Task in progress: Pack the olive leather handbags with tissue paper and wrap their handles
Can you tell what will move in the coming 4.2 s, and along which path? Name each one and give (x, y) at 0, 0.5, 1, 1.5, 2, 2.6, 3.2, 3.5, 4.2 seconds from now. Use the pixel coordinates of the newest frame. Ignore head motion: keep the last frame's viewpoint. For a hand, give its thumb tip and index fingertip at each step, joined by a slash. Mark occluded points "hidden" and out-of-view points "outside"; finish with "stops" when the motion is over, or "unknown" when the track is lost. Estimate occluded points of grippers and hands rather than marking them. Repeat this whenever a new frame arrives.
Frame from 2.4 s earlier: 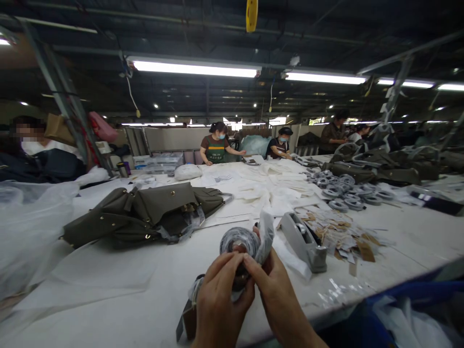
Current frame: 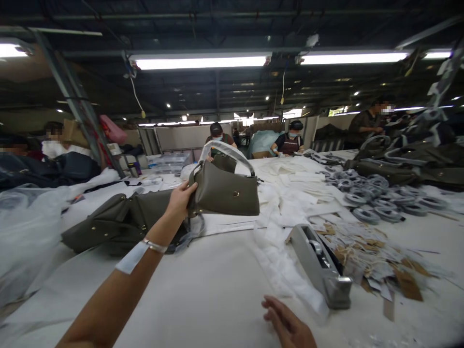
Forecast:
olive leather handbag with gold clasp: (226, 190) (207, 337) (204, 322) (206, 315) (211, 316) (214, 318) (211, 319) (205, 337) outside
white tissue paper sheet: (81, 282) (81, 282) (81, 282) (81, 282) (81, 282) (81, 282) (88, 290) (100, 301) (182, 345)
left hand: (198, 183)/(196, 179) (139, 318)/(144, 304) outside/(206, 320) (180, 343)/(209, 326) outside outside outside outside outside/(210, 338)

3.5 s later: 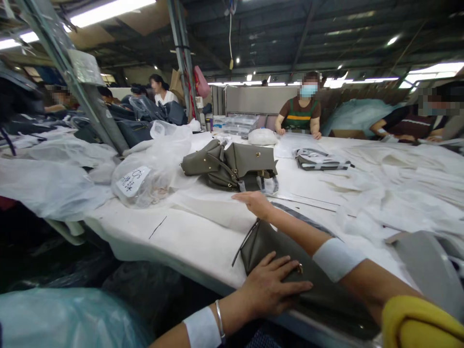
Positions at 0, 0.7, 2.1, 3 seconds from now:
olive leather handbag with gold clasp: (301, 271) (297, 282) (307, 279) (306, 273)
white tissue paper sheet: (215, 209) (297, 265) (315, 269) (312, 265)
left hand: (298, 302)/(312, 286) (293, 300)/(298, 273) (310, 277)/(317, 262) (302, 278)/(306, 254)
right hand: (247, 202)/(231, 199) (311, 280)/(299, 250) (317, 297)/(299, 260) (319, 295)/(301, 274)

